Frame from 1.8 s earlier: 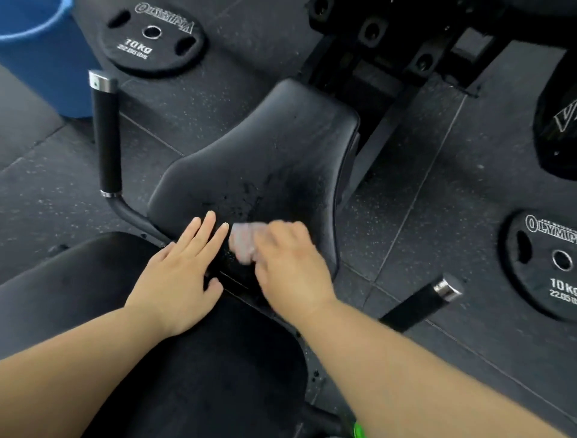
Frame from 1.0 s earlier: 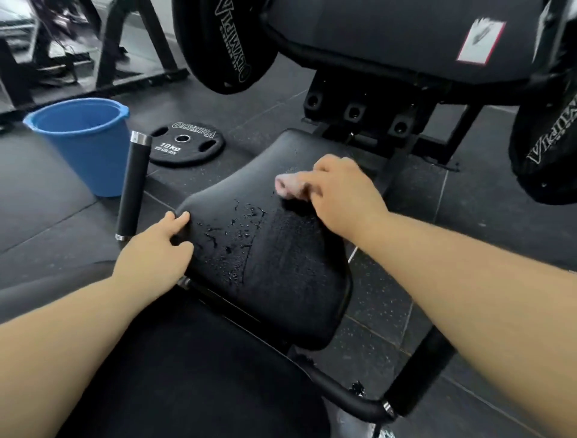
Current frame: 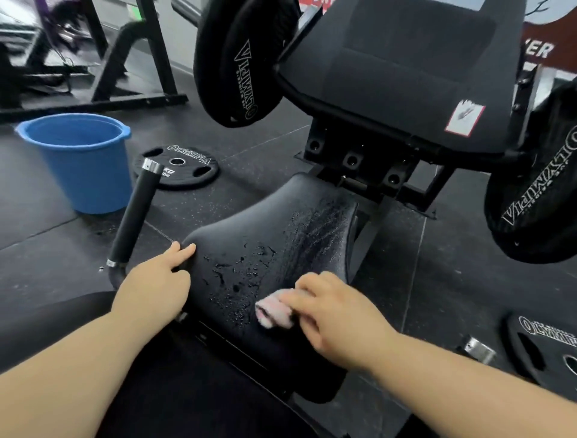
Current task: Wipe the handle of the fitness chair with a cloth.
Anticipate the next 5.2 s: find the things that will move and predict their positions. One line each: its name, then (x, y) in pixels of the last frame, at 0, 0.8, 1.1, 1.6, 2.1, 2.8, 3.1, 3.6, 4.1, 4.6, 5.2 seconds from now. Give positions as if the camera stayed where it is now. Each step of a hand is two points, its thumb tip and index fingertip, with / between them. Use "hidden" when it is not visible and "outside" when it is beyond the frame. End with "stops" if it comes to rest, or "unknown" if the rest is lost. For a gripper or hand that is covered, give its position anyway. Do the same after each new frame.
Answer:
pink cloth: (274, 310) (276, 203) (246, 221) (216, 215) (157, 265) (287, 317) (226, 219) (258, 306) (357, 376) (340, 386) (186, 239)
left hand: (173, 273)/(193, 238) (165, 266)/(187, 237) (174, 248)/(177, 236) (126, 240)/(132, 241) (112, 238)/(134, 240) (282, 345)/(266, 289) (218, 235)/(232, 198) (235, 321)/(269, 287) (335, 400)/(355, 396) (322, 400)/(326, 405) (187, 256)/(188, 244)
right hand: (304, 317)/(284, 313) (297, 218)/(293, 208) (272, 224)/(253, 220) (243, 222)/(219, 222) (177, 262)/(157, 271) (322, 292)/(321, 251) (345, 305)/(347, 268) (368, 292)/(343, 286) (396, 311)/(359, 321) (388, 309)/(359, 324) (346, 286)/(334, 283)

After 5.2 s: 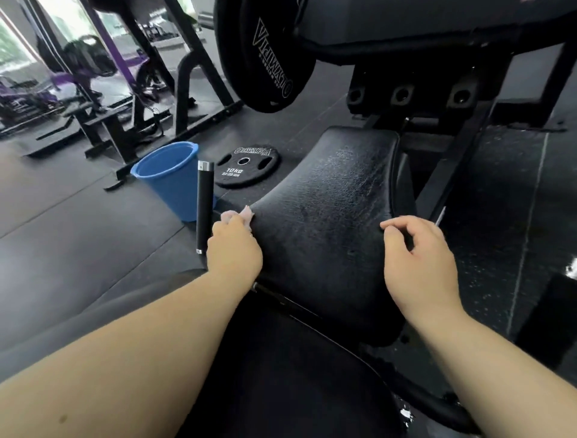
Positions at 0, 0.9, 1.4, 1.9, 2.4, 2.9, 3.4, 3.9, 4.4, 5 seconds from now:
pink cloth: (238, 218) (354, 138) (398, 223) (396, 231) (400, 310) (450, 231) (410, 168) (406, 147) (419, 165) (441, 254)
left hand: (241, 231)/(242, 222) (337, 159)/(366, 130) (363, 240)/(421, 230) (379, 252)/(427, 242) (408, 323)/(410, 279) (363, 223)/(348, 175) (362, 225)/(344, 161) (364, 225)/(345, 162) (364, 224)/(345, 161) (388, 260)/(412, 196)
right hand: (391, 228)/(375, 227) (407, 221)/(394, 205) (427, 241)/(406, 232) (431, 274)/(419, 270) (436, 286)/(410, 305) (465, 207)/(454, 201) (400, 151)/(400, 152) (405, 137)/(394, 134) (417, 162)/(401, 173) (441, 242)/(424, 236)

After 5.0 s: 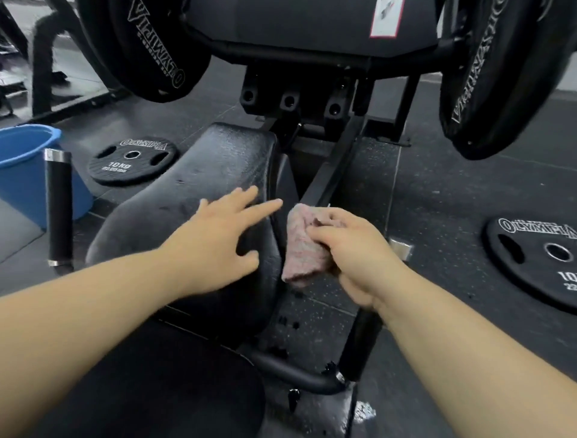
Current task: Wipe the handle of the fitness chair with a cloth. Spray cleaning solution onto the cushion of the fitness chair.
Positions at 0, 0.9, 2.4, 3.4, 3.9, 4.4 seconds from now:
pink cloth: (305, 244) (471, 428) (228, 224) (224, 237) (215, 268) (217, 269)
green spray bottle: hidden outside (310, 288) (297, 190) (175, 221) (180, 258)
left hand: (263, 253)/(281, 192) (443, 418)/(453, 411) (201, 231)/(214, 226) (213, 249)/(216, 219) (192, 270)/(207, 234) (204, 286)/(211, 253)
right hand: (305, 233)/(291, 229) outside (287, 225)/(275, 201) (275, 155)/(257, 146) (137, 198)/(137, 208) (149, 211)/(148, 220)

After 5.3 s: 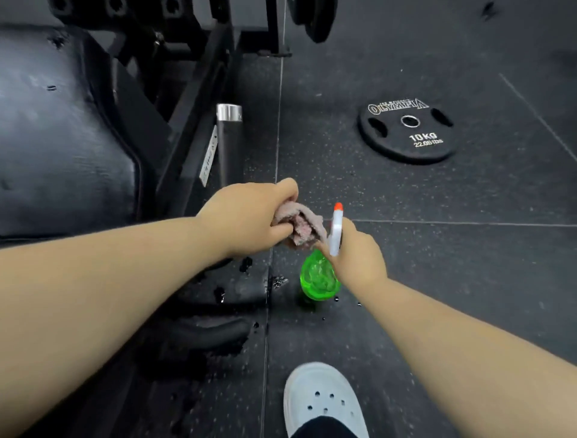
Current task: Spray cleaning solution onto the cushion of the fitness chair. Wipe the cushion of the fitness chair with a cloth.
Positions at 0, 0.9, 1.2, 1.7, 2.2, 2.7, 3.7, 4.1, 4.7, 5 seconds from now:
pink cloth: (301, 224) (155, 93) (87, 93) (77, 34) (90, 54) (99, 94) (82, 50) (137, 154) (141, 238) (153, 240)
green spray bottle: (322, 266) (301, 297) stops
left hand: (293, 220)/(291, 203) (129, 95)/(135, 69) (34, 102)/(46, 70) (87, 115)/(50, 60) (86, 115)/(50, 59) (88, 116)/(49, 58) (88, 165)/(65, 94) (84, 160)/(57, 90) (90, 211)/(72, 138) (89, 211)/(69, 139)
right hand: (320, 240)/(337, 222) (155, 81)/(176, 116) (107, 81)/(98, 80) (81, 28)/(73, 41) (86, 52)/(88, 49) (92, 88)/(95, 106) (70, 52)/(77, 63) (132, 152)/(131, 170) (143, 205)/(141, 209) (163, 234)/(151, 257)

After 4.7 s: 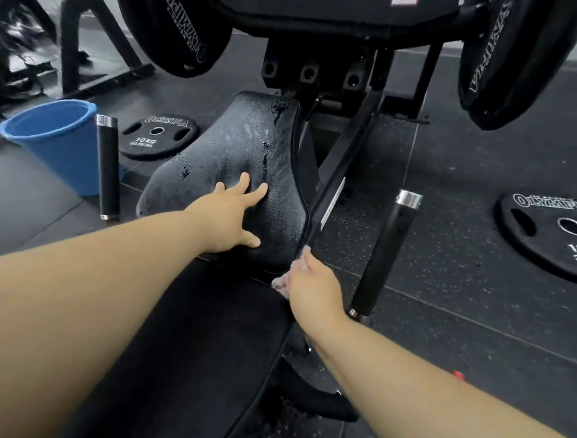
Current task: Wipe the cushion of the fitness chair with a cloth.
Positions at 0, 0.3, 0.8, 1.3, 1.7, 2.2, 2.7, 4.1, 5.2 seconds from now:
pink cloth: (287, 278) (294, 283) (317, 207) (260, 135) (265, 127) (282, 84) (246, 87) (250, 83) (180, 133)
left hand: (259, 243)/(266, 182) (258, 243)/(264, 183) (259, 242)/(261, 185) (242, 197)/(226, 142) (243, 195)/(226, 136) (264, 160)/(231, 105) (286, 154)/(259, 101) (284, 153)/(261, 96) (235, 196)/(212, 151)
right hand: (300, 252)/(292, 252) (302, 280)/(291, 299) (320, 212)/(314, 213) (273, 140)/(256, 134) (278, 137)/(259, 127) (281, 89)/(276, 94) (253, 93)/(237, 88) (253, 91)/(239, 95) (181, 134)/(190, 147)

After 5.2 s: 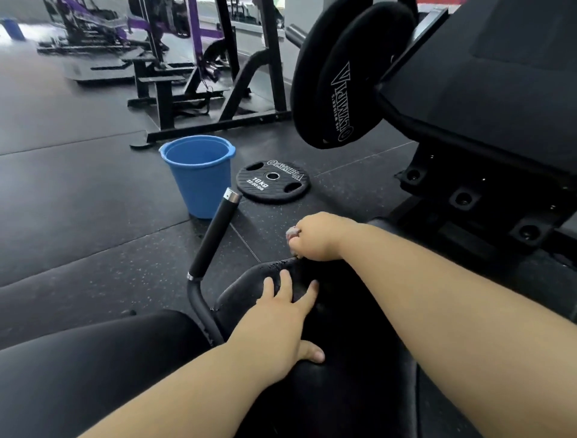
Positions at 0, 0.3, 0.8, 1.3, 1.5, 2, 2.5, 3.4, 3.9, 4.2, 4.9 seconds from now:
pink cloth: (294, 235) (328, 231) (333, 257) (384, 202) (380, 210) (300, 240) (300, 245) (274, 324) (284, 299) (244, 300) (280, 248)
left hand: (323, 350)/(319, 274) (324, 346)/(317, 272) (343, 263)/(308, 209) (388, 203)/(400, 209) (391, 203)/(386, 223) (315, 232)/(312, 237) (310, 248)/(298, 259) (276, 333)/(281, 333) (285, 308)/(295, 295) (241, 283)/(252, 293) (275, 245)/(289, 250)
right hand: (295, 237)/(298, 252) (333, 232)/(326, 238) (351, 255)/(348, 213) (365, 254)/(388, 214) (368, 258)/(394, 216) (369, 259)/(386, 221) (368, 258)/(378, 231) (353, 266)/(359, 246) (339, 266)/(352, 241) (310, 289)/(318, 263) (316, 285)/(322, 263)

